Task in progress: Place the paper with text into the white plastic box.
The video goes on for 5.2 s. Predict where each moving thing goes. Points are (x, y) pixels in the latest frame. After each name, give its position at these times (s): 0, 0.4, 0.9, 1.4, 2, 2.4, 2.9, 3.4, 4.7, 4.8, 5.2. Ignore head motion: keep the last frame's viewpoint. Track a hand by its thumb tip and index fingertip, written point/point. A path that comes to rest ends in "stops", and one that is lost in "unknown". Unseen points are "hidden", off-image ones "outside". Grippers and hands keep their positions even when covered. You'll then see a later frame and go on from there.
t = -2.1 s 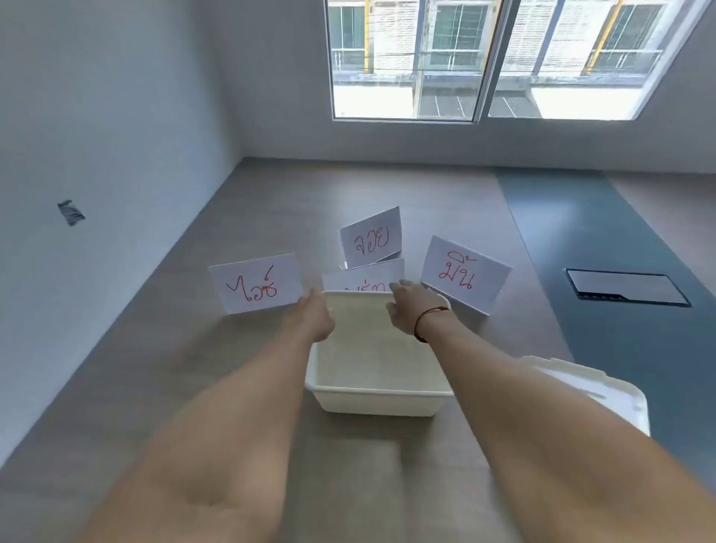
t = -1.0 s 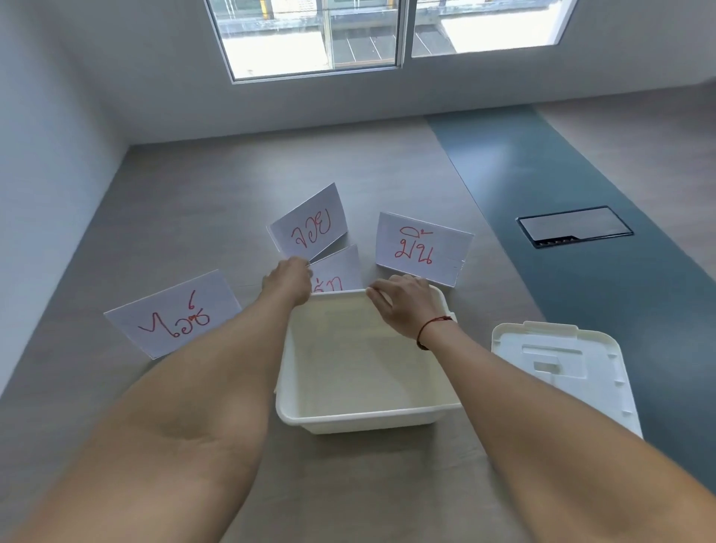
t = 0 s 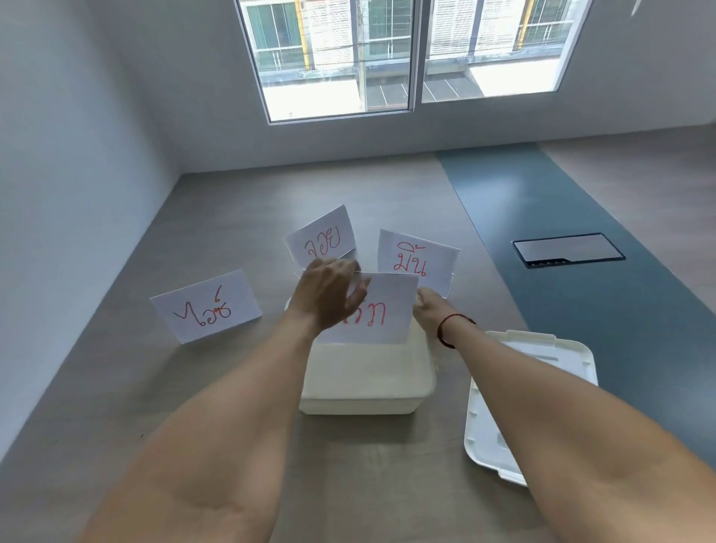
white name card reading แพร่วา: (367, 308) (344, 331) (315, 318) stops
white name card reading ไอซ์: (207, 307) (207, 307) (192, 307) (208, 305) (236, 235) (297, 314) (319, 342) (324, 296) stops
white name card reading มิ้น: (417, 262) (417, 262) (417, 262) (417, 262) (417, 262) (417, 262) (417, 262) (417, 262) (366, 245) (361, 262) (346, 316)
left hand: (363, 276)/(350, 279) (326, 306)/(328, 313) (228, 279)/(231, 272) (214, 296)/(210, 289) (239, 217)/(234, 224) (320, 271)/(309, 269) (341, 322)/(339, 319) (277, 299)/(271, 298) (293, 303)/(289, 283) (293, 304)/(292, 292) (288, 296)/(295, 290)
right hand: (412, 298)/(403, 303) (408, 297)/(397, 289) (314, 289)/(325, 305) (307, 289)/(313, 298) (381, 287)/(380, 299) (393, 310)/(386, 291) (403, 301)/(384, 294) (392, 257)/(394, 263) (399, 224)/(390, 228) (392, 243)/(383, 248) (370, 306)/(364, 307)

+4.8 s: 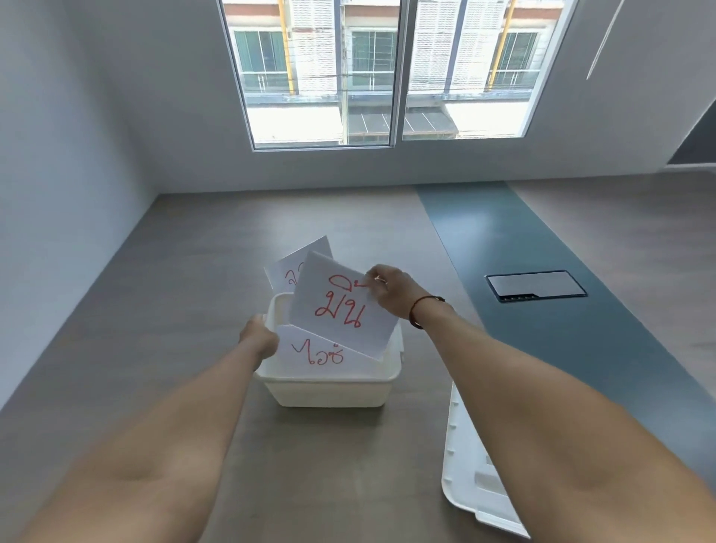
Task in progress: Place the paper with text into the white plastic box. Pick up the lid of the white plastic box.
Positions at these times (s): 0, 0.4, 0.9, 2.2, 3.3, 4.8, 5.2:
white name card reading มิ้น: (345, 305) (332, 359) (306, 360) stops
white name card reading จอย: (295, 266) (295, 266) (295, 266) (321, 239) (294, 339) (308, 342) (308, 342)
white plastic box lid: (483, 468) (483, 468) (483, 468) (483, 468) (483, 468) (513, 448) (510, 358)
left hand: (271, 338)/(271, 325) (267, 330)/(274, 323) (271, 308)/(269, 311) (245, 318)/(237, 314) (237, 320)/(234, 310) (468, 412)/(447, 421) (460, 335)/(451, 351)
right hand: (374, 281)/(365, 286) (350, 341)/(344, 341) (330, 282)/(327, 268) (330, 219)/(330, 213) (314, 336)/(308, 340) (543, 443)/(562, 443) (517, 340)/(518, 334)

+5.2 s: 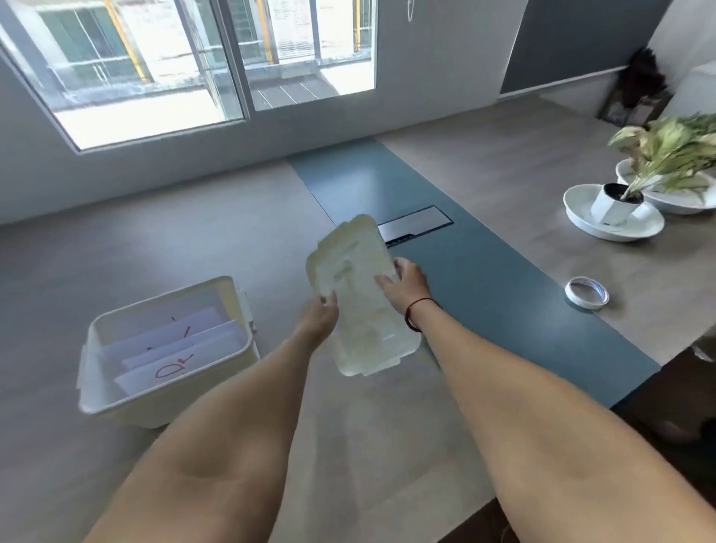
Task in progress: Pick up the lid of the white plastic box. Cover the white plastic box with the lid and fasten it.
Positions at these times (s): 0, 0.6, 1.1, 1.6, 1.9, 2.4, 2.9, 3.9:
white plastic box lid: (361, 297) outside outside (26, 336) (44, 339) (54, 336) (28, 333) (23, 327)
left hand: (332, 291)/(333, 308) (98, 256)/(122, 253) (42, 327)/(52, 327) (81, 339)/(80, 354) (80, 348)/(82, 364) (92, 342)/(92, 371) (90, 339)/(84, 367) (86, 348)/(75, 337)
right hand: (377, 279)/(379, 273) (180, 268)/(214, 265) (227, 277)/(242, 284) (227, 296)/(251, 301) (228, 299)/(251, 303) (227, 296)/(252, 309) (225, 295)/(243, 308) (230, 291)/(238, 278)

